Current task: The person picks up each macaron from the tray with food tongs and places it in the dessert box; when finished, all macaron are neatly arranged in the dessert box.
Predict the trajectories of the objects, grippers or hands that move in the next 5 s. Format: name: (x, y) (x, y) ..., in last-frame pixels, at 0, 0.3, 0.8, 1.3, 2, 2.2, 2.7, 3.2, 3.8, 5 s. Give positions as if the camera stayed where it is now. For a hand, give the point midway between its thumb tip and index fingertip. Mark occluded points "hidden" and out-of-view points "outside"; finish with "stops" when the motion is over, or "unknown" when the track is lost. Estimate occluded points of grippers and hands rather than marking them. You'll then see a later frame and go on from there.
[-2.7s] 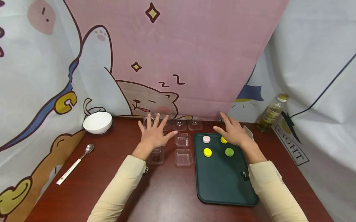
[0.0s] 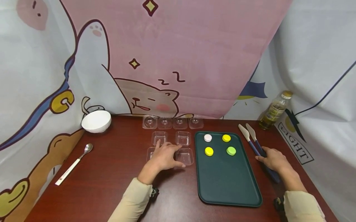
blue and white food tongs: (257, 147) (256, 147) (259, 144) (259, 141) (253, 142) (249, 143) (239, 144) (231, 143) (228, 145) (227, 146)
right hand: (265, 152) (268, 153) (270, 151) (269, 149) (268, 152) (265, 153) (256, 154) (250, 153) (248, 155) (246, 155)

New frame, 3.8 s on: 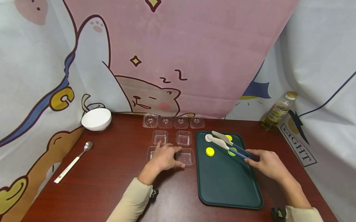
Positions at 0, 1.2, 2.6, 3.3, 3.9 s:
blue and white food tongs: (233, 147) (232, 149) (231, 151) (223, 158) (215, 162)
pale pink macaron: (209, 138) (209, 138) (205, 139) (196, 146) (188, 154)
right hand: (250, 156) (247, 156) (247, 159) (241, 165) (233, 168)

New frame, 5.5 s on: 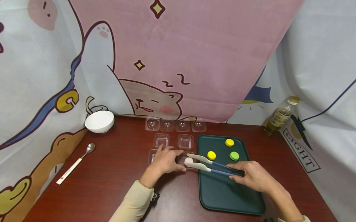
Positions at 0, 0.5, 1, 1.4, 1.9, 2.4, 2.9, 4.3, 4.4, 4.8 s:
blue and white food tongs: (215, 167) (216, 166) (223, 163) (227, 158) (234, 156) (243, 151) (248, 153) stops
left hand: (188, 161) (188, 161) (188, 160) (188, 160) (188, 144) (187, 138) (187, 138) (188, 141) stops
right hand: (232, 173) (232, 172) (240, 170) (245, 166) (251, 163) (261, 161) (265, 162) stops

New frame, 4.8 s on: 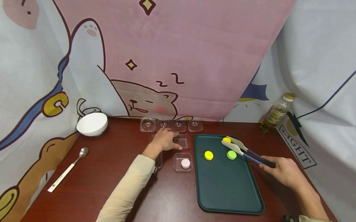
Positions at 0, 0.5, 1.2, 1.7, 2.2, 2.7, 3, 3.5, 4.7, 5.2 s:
blue and white food tongs: (247, 154) (247, 151) (235, 148) (225, 148) (215, 147) (211, 149) (208, 149) stops
yellow macaron: (227, 141) (226, 138) (213, 135) (202, 136) (193, 137) (189, 140) (187, 140) (183, 140) (184, 143) (184, 143)
right hand: (265, 162) (265, 160) (253, 156) (243, 154) (233, 153) (227, 155) (225, 153) (220, 151) (220, 152) (223, 153)

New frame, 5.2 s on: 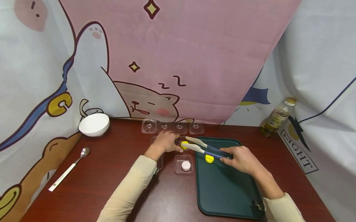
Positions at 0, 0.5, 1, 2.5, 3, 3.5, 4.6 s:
blue and white food tongs: (207, 150) (214, 150) (222, 151) (234, 167) (233, 168) stops
left hand: (185, 144) (185, 143) (181, 138) (157, 140) stops
right hand: (224, 155) (231, 157) (239, 159) (253, 175) (251, 176) (250, 178) (250, 179)

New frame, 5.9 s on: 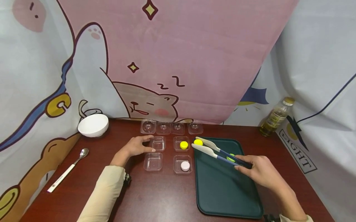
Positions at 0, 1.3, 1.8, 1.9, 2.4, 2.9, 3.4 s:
blue and white food tongs: (221, 155) (184, 142) (178, 147) (177, 147) (174, 146) (175, 146) (179, 145)
yellow macaron: (199, 143) (164, 137) (160, 143) (159, 143) (157, 142) (160, 145) (160, 145)
right hand: (238, 162) (201, 148) (193, 150) (192, 150) (190, 149) (190, 149) (194, 148)

